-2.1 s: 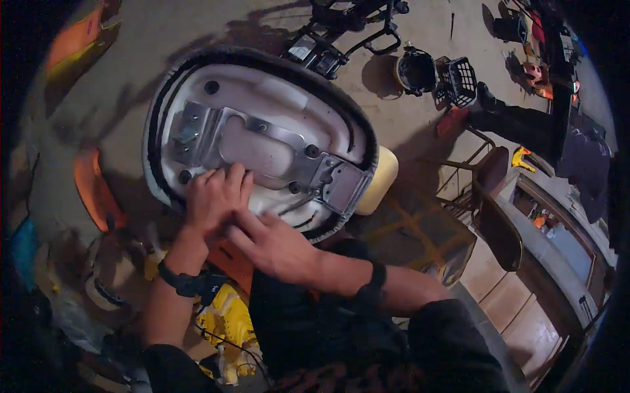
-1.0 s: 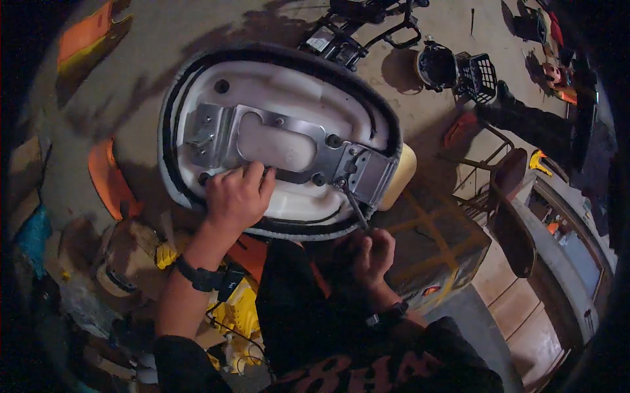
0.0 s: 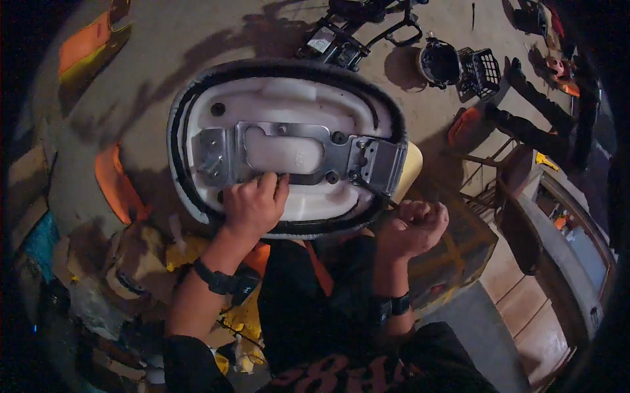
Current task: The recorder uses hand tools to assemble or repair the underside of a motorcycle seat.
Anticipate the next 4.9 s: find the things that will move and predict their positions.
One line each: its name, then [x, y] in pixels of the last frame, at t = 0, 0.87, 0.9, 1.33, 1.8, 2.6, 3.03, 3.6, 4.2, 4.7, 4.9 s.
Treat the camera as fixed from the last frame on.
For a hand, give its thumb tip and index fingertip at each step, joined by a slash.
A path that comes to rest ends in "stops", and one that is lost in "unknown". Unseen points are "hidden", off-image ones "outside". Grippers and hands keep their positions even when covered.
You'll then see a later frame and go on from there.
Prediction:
dark metal ring wrench: [381, 196] [385, 194] [385, 194] [381, 187] [389, 210] [336, 171] [334, 176] [384, 186] [416, 206] [444, 201] [445, 196]
left hand: [286, 177]/[273, 185] [292, 176]/[279, 188] [291, 176]/[279, 187] [291, 175]/[279, 184] [290, 172]/[278, 182] [291, 174]/[276, 184] [293, 175]/[278, 186] [287, 184]/[280, 177] [281, 181]/[273, 175] [275, 177]/[264, 175] [267, 172]/[251, 173]
right hand: [441, 207]/[438, 201] [447, 206]/[435, 205] [446, 206]/[435, 206] [382, 194]/[401, 195] [390, 211]/[386, 219] [361, 179]/[364, 175] [363, 182]/[364, 181] [387, 188]/[391, 182] [398, 216]/[398, 212] [429, 207]/[427, 207] [434, 205]/[430, 205]

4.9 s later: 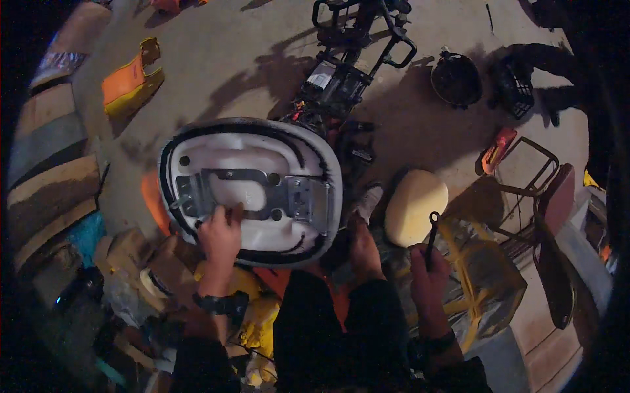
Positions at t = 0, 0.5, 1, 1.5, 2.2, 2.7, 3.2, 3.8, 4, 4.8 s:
dark metal ring wrench: [431, 241] [468, 226] [469, 229] [467, 221] [453, 221] [450, 230] [450, 229] [450, 228] [447, 225] [445, 224]
left hand: [238, 209]/[227, 209] [233, 213]/[222, 211] [228, 215]/[221, 218] [230, 212]/[225, 221] [236, 222]/[222, 219] [234, 211]/[223, 216] [236, 211]/[221, 213] [237, 207]/[227, 217] [238, 215]/[224, 215] [218, 224]/[231, 236]
right hand: [414, 252]/[412, 252] [451, 239]/[449, 237] [456, 237]/[453, 236] [453, 231]/[451, 232] [437, 236]/[435, 237] [435, 242]/[431, 242] unknown

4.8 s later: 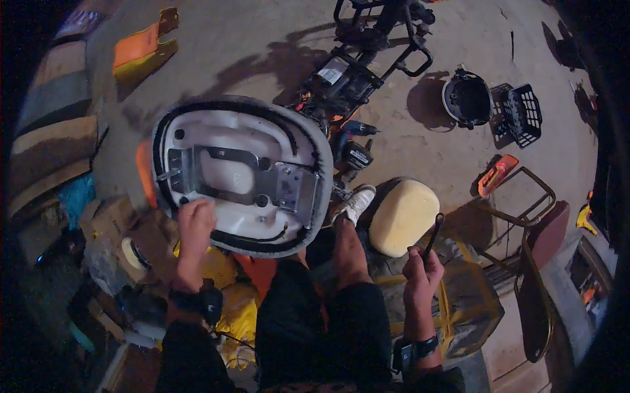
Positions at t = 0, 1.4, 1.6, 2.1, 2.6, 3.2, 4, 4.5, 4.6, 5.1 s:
grey motorcycle seat with white underside and metal bracket: [241, 177] [242, 176] [243, 176] [246, 174] [243, 171] [244, 169] [250, 170] stops
dark metal ring wrench: [432, 239] [429, 235] [431, 236] [419, 231] [285, 223] [265, 176] [257, 162] [274, 185] [277, 186] [283, 199]
left hand: [204, 203]/[216, 217] [281, 183]/[282, 170] [280, 183]/[283, 171] [286, 178]/[288, 170] [289, 235]/[290, 233] [260, 196]/[253, 195] [248, 176]/[238, 166] [273, 197]/[253, 200] [278, 200]/[260, 206] [285, 190]/[289, 218]
right hand: [414, 250]/[410, 251] [411, 248]/[408, 247] [413, 249]/[410, 248] [407, 245]/[402, 241] [285, 254]/[276, 249] [329, 243]/[334, 239] [297, 207]/[332, 190] [297, 205]/[330, 193] [297, 205]/[330, 194] [269, 238]/[293, 221]

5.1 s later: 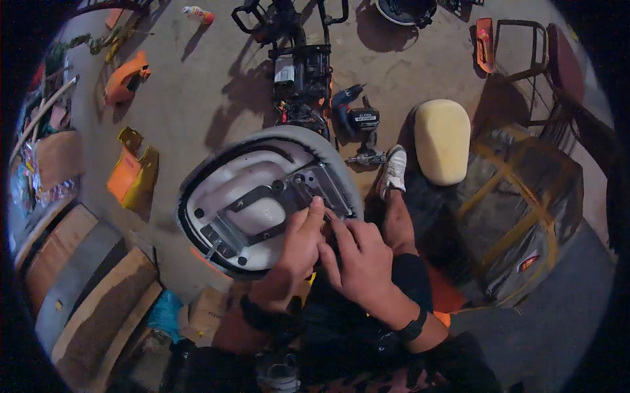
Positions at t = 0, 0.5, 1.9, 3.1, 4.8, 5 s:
grey motorcycle seat with white underside and metal bracket: [268, 200] [271, 205] [270, 205] [276, 202] stops
dark metal ring wrench: [317, 204] [334, 211] [324, 187] [302, 197] [329, 184] [321, 179]
left hand: [314, 196]/[335, 216] [197, 180]/[178, 160] [201, 199]/[195, 203] stops
right hand: [327, 245]/[336, 217] [343, 232]/[342, 223] [337, 205]/[341, 200] [305, 206]/[301, 219] [344, 200]/[349, 197] [339, 194]/[347, 190]

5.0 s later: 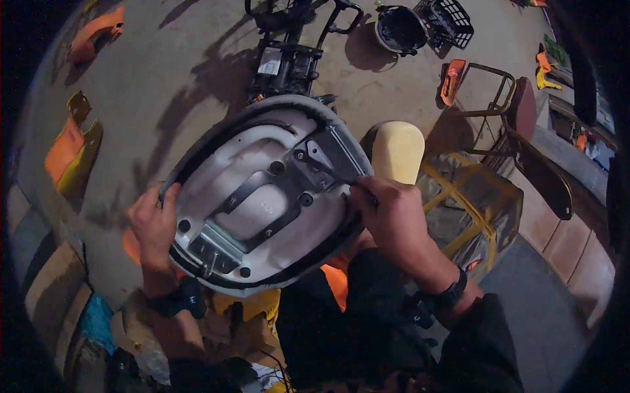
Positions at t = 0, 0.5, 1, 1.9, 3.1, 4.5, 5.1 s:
grey motorcycle seat with white underside and metal bracket: [269, 195] [270, 195] [269, 194] [270, 192] [271, 190] [256, 199] [248, 204]
dark metal ring wrench: [338, 177] [339, 156] [333, 129] [273, 184] [302, 201] [322, 163] [325, 150]
left hand: [175, 186]/[165, 184] [175, 187]/[164, 184] [174, 185]/[162, 184] [188, 181]/[175, 183] [181, 181]/[168, 176] [189, 177]/[173, 176] [191, 174]/[175, 177]
right hand: [357, 193]/[363, 190] [369, 162]/[387, 157] [345, 90]/[355, 75] [186, 240]/[188, 229] [278, 294]/[277, 277] [334, 173]/[324, 159] [353, 163]/[340, 161]

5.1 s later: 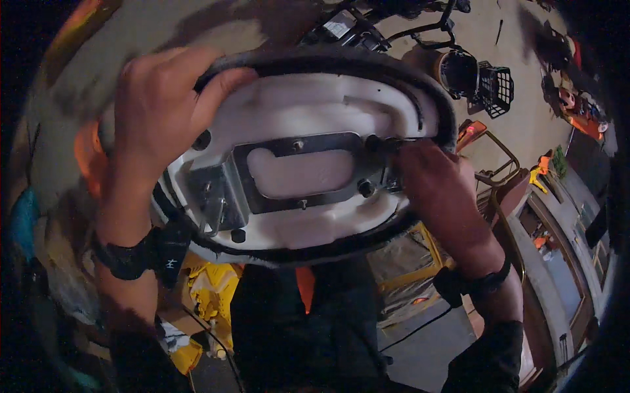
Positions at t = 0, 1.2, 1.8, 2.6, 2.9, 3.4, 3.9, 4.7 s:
grey motorcycle seat with white underside and metal bracket: [303, 159] [319, 155] [332, 161] [339, 165] [355, 169] [357, 169] [358, 173] [319, 165]
dark metal ring wrench: [394, 144] hidden hidden hidden [422, 205] [408, 213] [404, 215] hidden
left hand: [244, 76]/[214, 68] [367, 162]/[376, 147] [356, 145]/[368, 134] [343, 150]/[349, 134] [355, 161]/[358, 150] [348, 156]/[346, 149] [364, 182]/[360, 171] [355, 169]/[356, 145]
right hand: [415, 173]/[406, 164] [403, 182]/[421, 157] [393, 180]/[409, 151] [386, 180]/[401, 155] [384, 186]/[398, 163] [385, 196]/[392, 166] [370, 211]/[392, 161] [372, 200]/[406, 167]

